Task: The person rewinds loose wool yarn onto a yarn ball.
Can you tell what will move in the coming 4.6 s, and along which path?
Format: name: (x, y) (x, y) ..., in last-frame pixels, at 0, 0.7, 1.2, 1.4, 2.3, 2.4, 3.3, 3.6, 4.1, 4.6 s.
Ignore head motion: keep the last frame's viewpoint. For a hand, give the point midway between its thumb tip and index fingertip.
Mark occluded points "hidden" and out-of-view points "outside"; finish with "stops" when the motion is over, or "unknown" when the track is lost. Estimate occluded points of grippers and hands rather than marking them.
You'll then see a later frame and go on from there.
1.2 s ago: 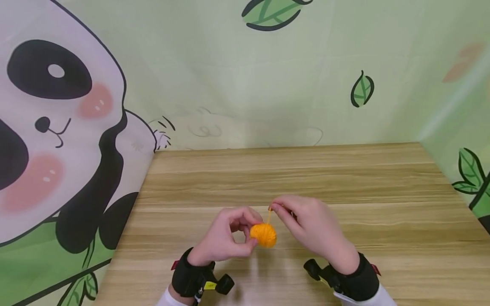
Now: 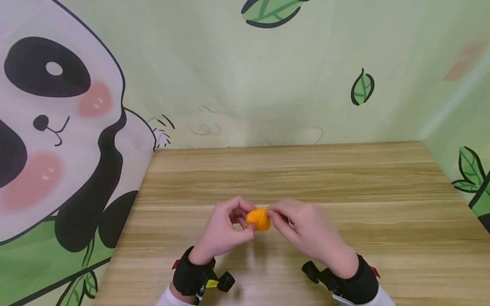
orange yarn ball: (258, 219) (256, 220) (253, 202) (261, 217) (241, 196) (239, 193) (266, 221) (267, 224) (245, 197) (262, 213)
left hand: (251, 215) (247, 214) (247, 203) (255, 214) (236, 200) (234, 196) (256, 217) (259, 218) (241, 195) (255, 211)
right hand: (263, 211) (257, 215) (256, 224) (261, 213) (251, 225) (248, 234) (267, 201) (264, 202) (259, 228) (268, 208)

